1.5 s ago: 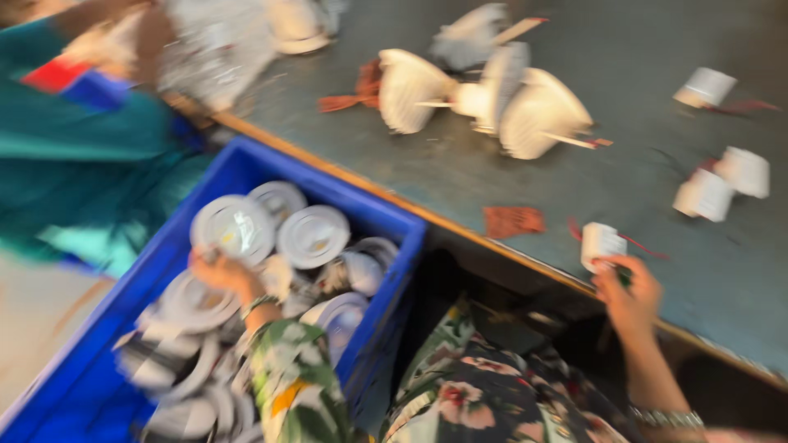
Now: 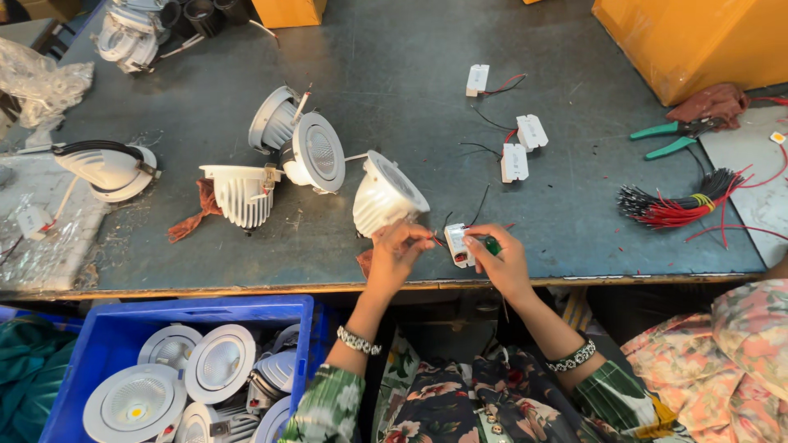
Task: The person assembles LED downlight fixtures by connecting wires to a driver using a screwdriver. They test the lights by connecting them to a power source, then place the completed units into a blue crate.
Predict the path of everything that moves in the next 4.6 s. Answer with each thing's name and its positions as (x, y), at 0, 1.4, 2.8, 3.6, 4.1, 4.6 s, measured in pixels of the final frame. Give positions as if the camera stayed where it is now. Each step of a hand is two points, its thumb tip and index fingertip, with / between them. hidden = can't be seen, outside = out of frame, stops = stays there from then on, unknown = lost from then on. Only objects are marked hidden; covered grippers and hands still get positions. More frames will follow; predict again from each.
green-handled screwdriver: (491, 247) (516, 216) (482, 231) (476, 233) (473, 233) (458, 243)
left hand: (432, 244)/(427, 238) (442, 266)/(440, 265) stops
right hand: (465, 243)/(464, 236) (531, 188)/(517, 218) (491, 201)/(482, 233) (482, 207)/(476, 236) (477, 206)/(473, 235) (463, 204)/(463, 234)

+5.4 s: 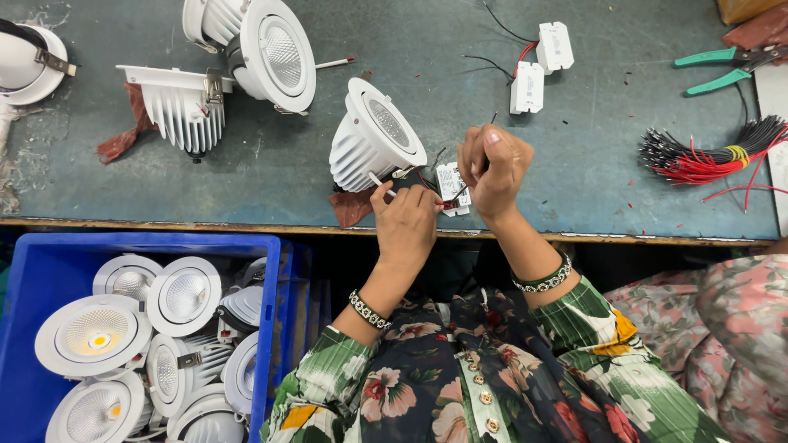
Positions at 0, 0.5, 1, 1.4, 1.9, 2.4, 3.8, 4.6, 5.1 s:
green-handled screwdriver: (478, 175) (486, 174) (515, 154) (507, 159) (501, 159) (501, 158) (479, 181) (497, 181) (513, 172)
right hand: (492, 134)/(483, 171) (501, 140)/(489, 172) (536, 115)/(519, 154) (523, 123)/(510, 163) (516, 127)/(505, 165) (512, 127)/(503, 166) (488, 146)/(485, 180) (516, 139)/(506, 177) (526, 144)/(511, 182)

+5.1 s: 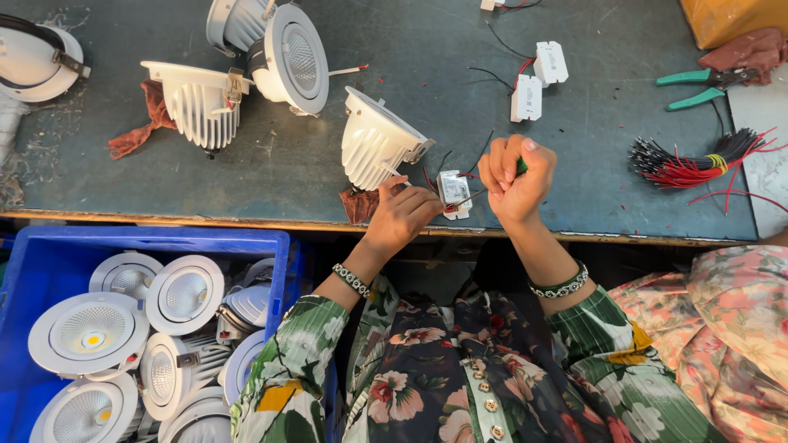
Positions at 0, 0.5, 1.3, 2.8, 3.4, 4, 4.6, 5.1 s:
green-handled screwdriver: (517, 169) (511, 170) (497, 177) (480, 211) (480, 205) (492, 199) (522, 212) (486, 218)
left hand: (436, 208)/(439, 207) (437, 210)/(437, 209) (437, 217)/(440, 210) (439, 208)/(426, 190) (452, 212)/(446, 193) (458, 211)/(458, 202) (454, 206)/(449, 196) (454, 209)/(449, 190)
right hand: (530, 141)/(514, 178) (521, 142)/(509, 179) (509, 150)/(500, 184) (456, 216)/(457, 195) (460, 205)/(468, 192) (470, 203)/(481, 196) (490, 208)/(499, 195) (465, 209)/(470, 195)

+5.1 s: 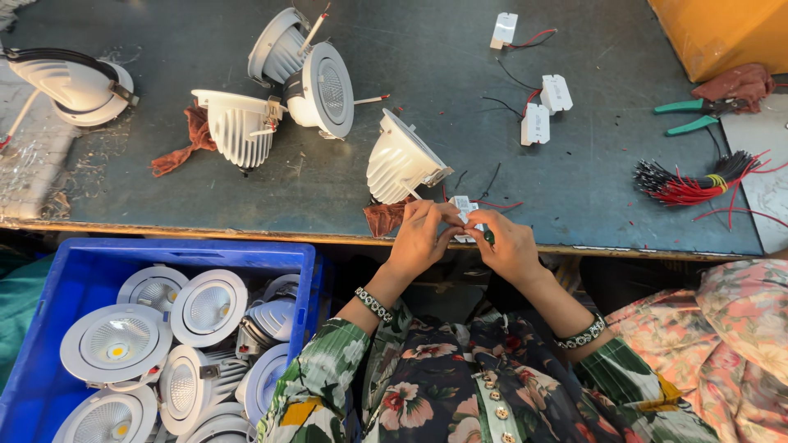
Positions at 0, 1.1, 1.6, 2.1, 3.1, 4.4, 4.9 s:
green-handled screwdriver: (489, 237) (512, 230) (537, 227) (502, 223) (495, 225) (482, 230) (486, 231)
left hand: (458, 229)/(453, 211) (456, 232)/(459, 231) (449, 242)/(451, 236) (451, 244)/(451, 238) (452, 244)/(451, 237) (452, 247)/(448, 240) (450, 252)/(449, 245)
right hand: (469, 230)/(473, 216) (487, 227)/(498, 210) (574, 190)/(560, 225) (535, 185)/(522, 221) (522, 190)/(516, 223) (504, 198)/(506, 227) (506, 194)/(507, 222)

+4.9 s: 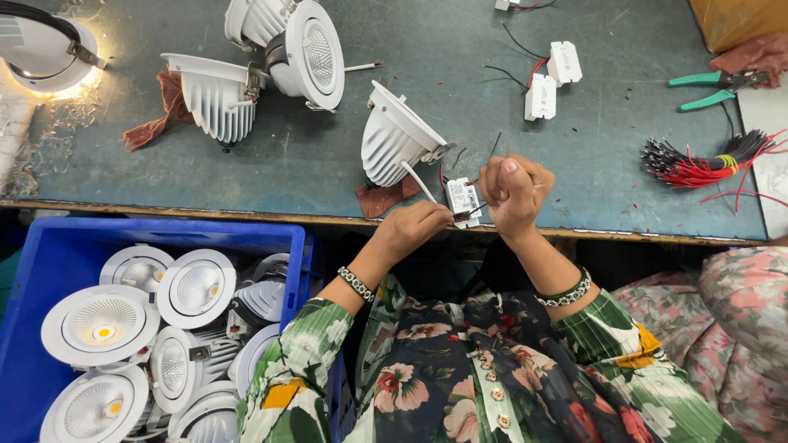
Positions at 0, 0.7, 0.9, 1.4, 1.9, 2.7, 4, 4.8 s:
green-handled screwdriver: (488, 203) (487, 206) (486, 206) (485, 206) (488, 204) (494, 204) (499, 196) (525, 202)
left hand: (448, 225)/(448, 217) (445, 231)/(454, 226) (443, 234)/(453, 229) (454, 224)/(449, 207) (454, 220)/(449, 201) (454, 212)/(456, 194) (453, 210)/(441, 199) (415, 172)/(384, 139)
right hand: (510, 164)/(510, 195) (511, 162)/(510, 194) (508, 163)/(506, 194) (507, 163)/(505, 194) (510, 162)/(509, 193) (512, 164)/(511, 196) (532, 154)/(528, 187) (507, 195)/(522, 201)

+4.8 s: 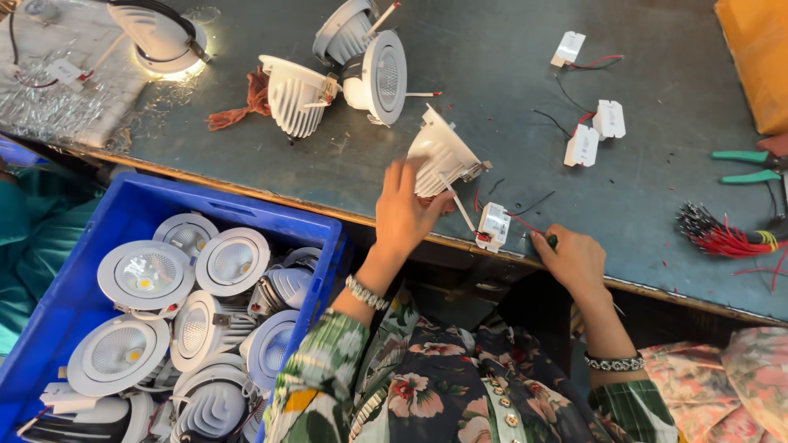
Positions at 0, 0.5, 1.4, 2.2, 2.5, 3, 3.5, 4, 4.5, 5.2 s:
white finned LED downlight: (441, 153) (440, 151) (347, 138) (185, 282) (203, 281) (213, 292) (220, 299) (229, 298) (217, 305) (217, 305)
white LED driver box: (492, 226) (492, 226) (372, 246) (283, 318) (286, 316) stops
green-handled screwdriver: (550, 242) (549, 239) (553, 237) (560, 240) (559, 247) (563, 240) (566, 237) (566, 241) (562, 241) (573, 247)
small reddish-brown rag: (438, 206) (438, 206) (438, 206) (438, 206) (438, 206) (438, 206) (438, 206) (438, 206) (419, 207) hidden
left hand: (450, 196)/(427, 162) (465, 171)/(434, 119) (329, 174)/(292, 163) (206, 296)/(165, 310) (218, 294)/(177, 304) (221, 293)/(179, 302) (245, 305)/(172, 290) (204, 282)/(191, 281) (401, 222)/(390, 214) (458, 279)/(457, 291)
right hand: (533, 233)/(548, 241) (532, 231)/(547, 240) (534, 231)/(552, 237) (539, 234)/(557, 245) (539, 240)/(557, 249) (544, 236)/(561, 247) (543, 231)/(564, 243) (546, 233)/(564, 240) (542, 234)/(559, 245) (553, 239)/(570, 254)

